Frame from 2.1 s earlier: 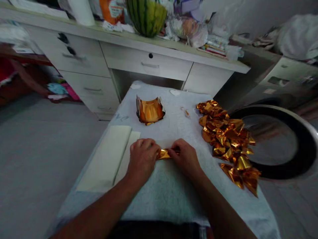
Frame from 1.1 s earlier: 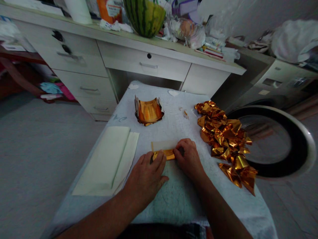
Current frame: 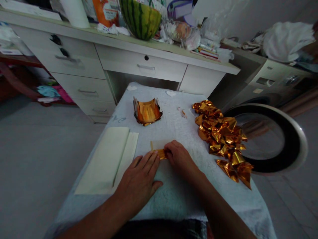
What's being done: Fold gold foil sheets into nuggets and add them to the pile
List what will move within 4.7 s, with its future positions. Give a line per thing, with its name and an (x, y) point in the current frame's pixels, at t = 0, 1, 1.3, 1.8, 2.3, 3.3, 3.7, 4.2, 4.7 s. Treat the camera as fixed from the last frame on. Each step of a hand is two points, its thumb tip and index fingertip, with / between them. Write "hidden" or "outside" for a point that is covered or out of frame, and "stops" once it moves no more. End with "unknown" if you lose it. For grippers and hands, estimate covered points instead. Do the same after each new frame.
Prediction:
left hand: (161, 179)/(160, 158) (157, 179)/(159, 161) (155, 180)/(158, 162) (155, 180)/(157, 164) (156, 179)/(158, 163) (155, 152)/(161, 150) (156, 152)/(160, 148) (163, 159)/(165, 158) (162, 155)/(162, 157)
right hand: (169, 152)/(165, 153) (158, 155)/(164, 152) (161, 155)/(162, 148) (170, 153)/(170, 138) (182, 151)/(181, 136) (175, 152)/(171, 152) (171, 155)/(168, 155) (169, 157)/(167, 157) (170, 153)/(171, 154)

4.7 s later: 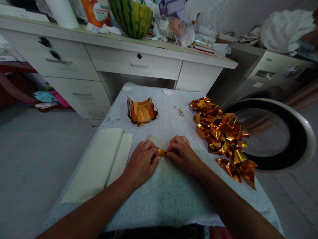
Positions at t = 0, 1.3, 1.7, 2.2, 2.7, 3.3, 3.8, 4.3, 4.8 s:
gold foil sheet with white backing: (160, 149) (161, 150) (160, 149) (160, 149) (161, 149) (160, 150) (157, 148) (156, 154) (159, 148)
left hand: (158, 156)/(159, 159) (158, 155)/(162, 155) (159, 155)/(163, 153) (159, 155)/(163, 153) (159, 155)/(163, 154) (157, 152)/(160, 150) (148, 145)/(151, 133) (152, 155)/(157, 139) (155, 150)/(155, 136)
right hand: (167, 154)/(168, 155) (166, 151)/(168, 153) (166, 151)/(168, 150) (163, 152)/(168, 145) (172, 152)/(167, 139) (165, 153)/(170, 139) (166, 153)/(168, 140) (167, 153)/(167, 141) (167, 146)/(166, 148)

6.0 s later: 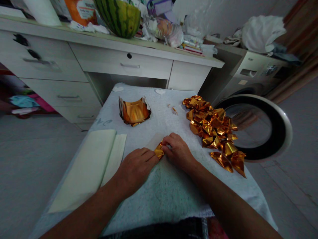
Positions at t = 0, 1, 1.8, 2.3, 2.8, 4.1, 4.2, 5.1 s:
left hand: (155, 162)/(159, 161) (149, 159)/(151, 161) (150, 155)/(149, 159) (149, 156)/(148, 159) (148, 156)/(151, 152) (147, 156)/(156, 153) (147, 156)/(156, 153) (153, 154)/(157, 153)
right hand: (164, 147)/(163, 147) (158, 159)/(158, 159) (158, 155)/(158, 157) (157, 154)/(158, 156) (157, 152)/(158, 152) (161, 153)/(153, 139) (162, 153)/(153, 139) (168, 139)/(168, 138)

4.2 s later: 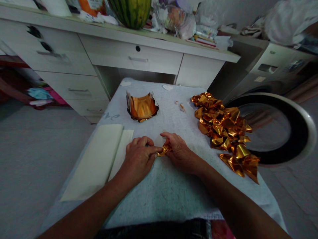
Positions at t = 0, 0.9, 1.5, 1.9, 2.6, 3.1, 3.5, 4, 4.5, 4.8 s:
gold foil sheet with white backing: (162, 148) (165, 144) (163, 144) (164, 141) (164, 139) (164, 137) (163, 137) (161, 137) (161, 145) (161, 147)
left hand: (154, 153)/(163, 150) (160, 151)/(163, 150) (158, 151)/(160, 132) (160, 151)/(154, 125) (157, 144)/(150, 124) (159, 143)/(155, 134) (153, 139)/(150, 139) (161, 147)/(157, 129) (156, 144)/(160, 133) (155, 148)/(163, 140)
right hand: (168, 151)/(160, 136) (175, 137)/(175, 135) (171, 143)/(170, 140) (170, 142)/(170, 138) (172, 141)/(174, 139) (171, 142)/(172, 135) (168, 147)/(172, 141) (166, 151)/(171, 134) (173, 157)/(167, 155) (164, 160)/(161, 163)

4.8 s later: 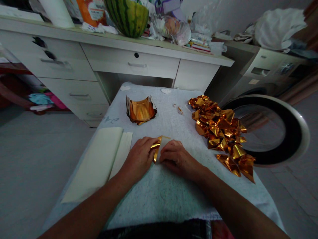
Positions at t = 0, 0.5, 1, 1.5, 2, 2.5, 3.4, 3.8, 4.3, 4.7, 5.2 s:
left hand: (153, 149)/(161, 142) (155, 154)/(162, 148) (154, 155)/(157, 156) (155, 158)/(156, 160) (157, 160)/(156, 160) (154, 160)/(157, 159) (155, 161)/(156, 160) (154, 161)/(157, 159) (153, 159)/(159, 156) (152, 157)/(157, 155) (148, 147)/(154, 148)
right hand: (162, 161)/(160, 164) (161, 157)/(161, 158) (160, 156)/(161, 156) (159, 156)/(161, 156) (160, 156)/(162, 154) (159, 158)/(162, 155) (167, 154)/(165, 145) (169, 148)/(167, 142) (161, 140)/(161, 140) (169, 142)/(168, 143) (168, 144)/(168, 143)

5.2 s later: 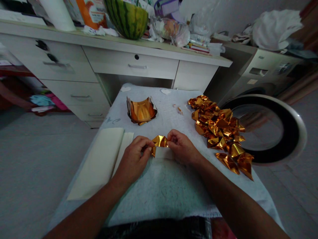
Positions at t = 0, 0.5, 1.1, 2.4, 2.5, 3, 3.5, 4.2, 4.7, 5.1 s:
left hand: (149, 147)/(155, 147) (149, 145)/(156, 145) (151, 149)/(158, 151) (159, 156)/(158, 159) (158, 156)/(158, 159) (159, 156)/(158, 158) (158, 156)/(158, 158) (158, 155)/(162, 153) (159, 155)/(163, 149) (158, 153)/(163, 150)
right hand: (169, 143)/(168, 142) (167, 150)/(165, 151) (173, 159)/(166, 156) (163, 154)/(165, 155) (163, 154)/(165, 154) (163, 154)/(164, 154) (165, 153)/(164, 152) (165, 153)/(165, 152) (164, 154)/(163, 147) (162, 153)/(163, 145)

